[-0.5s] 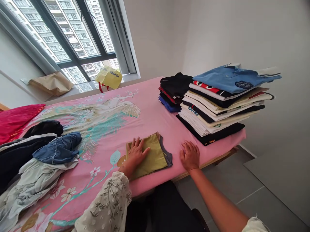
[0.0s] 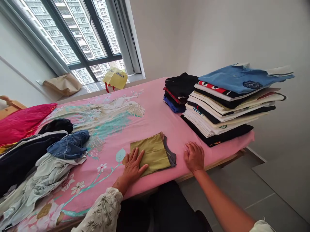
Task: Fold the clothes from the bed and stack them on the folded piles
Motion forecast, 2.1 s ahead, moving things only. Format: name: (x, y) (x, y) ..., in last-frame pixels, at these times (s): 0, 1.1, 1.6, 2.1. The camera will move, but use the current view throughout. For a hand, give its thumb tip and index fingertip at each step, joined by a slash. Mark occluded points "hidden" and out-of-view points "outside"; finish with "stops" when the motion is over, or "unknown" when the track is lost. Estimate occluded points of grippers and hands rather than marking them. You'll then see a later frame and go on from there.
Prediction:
olive green shirt with grey trim: (153, 154) hidden (163, 121) (162, 122)

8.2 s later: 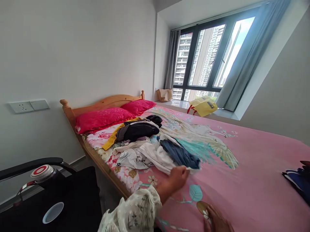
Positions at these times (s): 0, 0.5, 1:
blue denim shorts: (180, 153) (246, 230) outside
off-white garment: (159, 157) (198, 211) (178, 214)
left hand: (193, 175)/(192, 176) (189, 218)/(189, 193) (166, 216)/(166, 213)

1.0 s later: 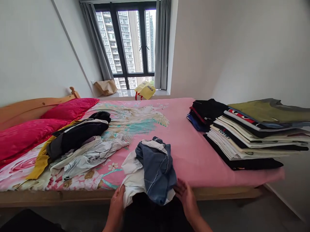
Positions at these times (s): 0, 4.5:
blue denim shorts: (157, 171) outside
off-white garment: (133, 177) (108, 167)
left hand: (125, 184)/(127, 184) outside
right hand: (186, 181)/(178, 179) outside

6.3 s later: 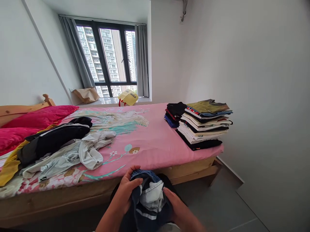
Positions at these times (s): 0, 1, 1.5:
blue denim shorts: (150, 200) (151, 216) (142, 197)
right hand: (164, 189)/(157, 187) (186, 200)/(177, 200) (176, 165)/(168, 162)

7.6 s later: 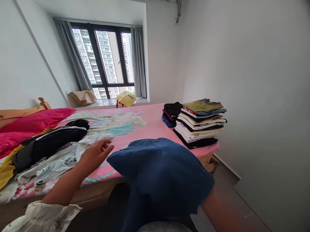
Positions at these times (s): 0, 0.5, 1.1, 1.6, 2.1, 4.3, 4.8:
blue denim shorts: hidden (154, 172) (148, 185) (148, 194) (146, 176) (133, 155) (133, 172)
left hand: (116, 147)/(113, 146) (149, 191)/(158, 179) (128, 194)/(133, 194) (121, 209)/(127, 206) unknown

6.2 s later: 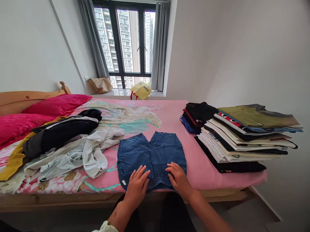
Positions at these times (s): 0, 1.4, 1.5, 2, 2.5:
blue denim shorts: (152, 160) outside outside outside outside
left hand: (144, 180)/(147, 172) (125, 214)/(123, 222) (132, 208)/(131, 214) outside/(156, 218) outside
right hand: (173, 173)/(169, 171) (195, 202)/(195, 214) (188, 198)/(186, 208) outside outside

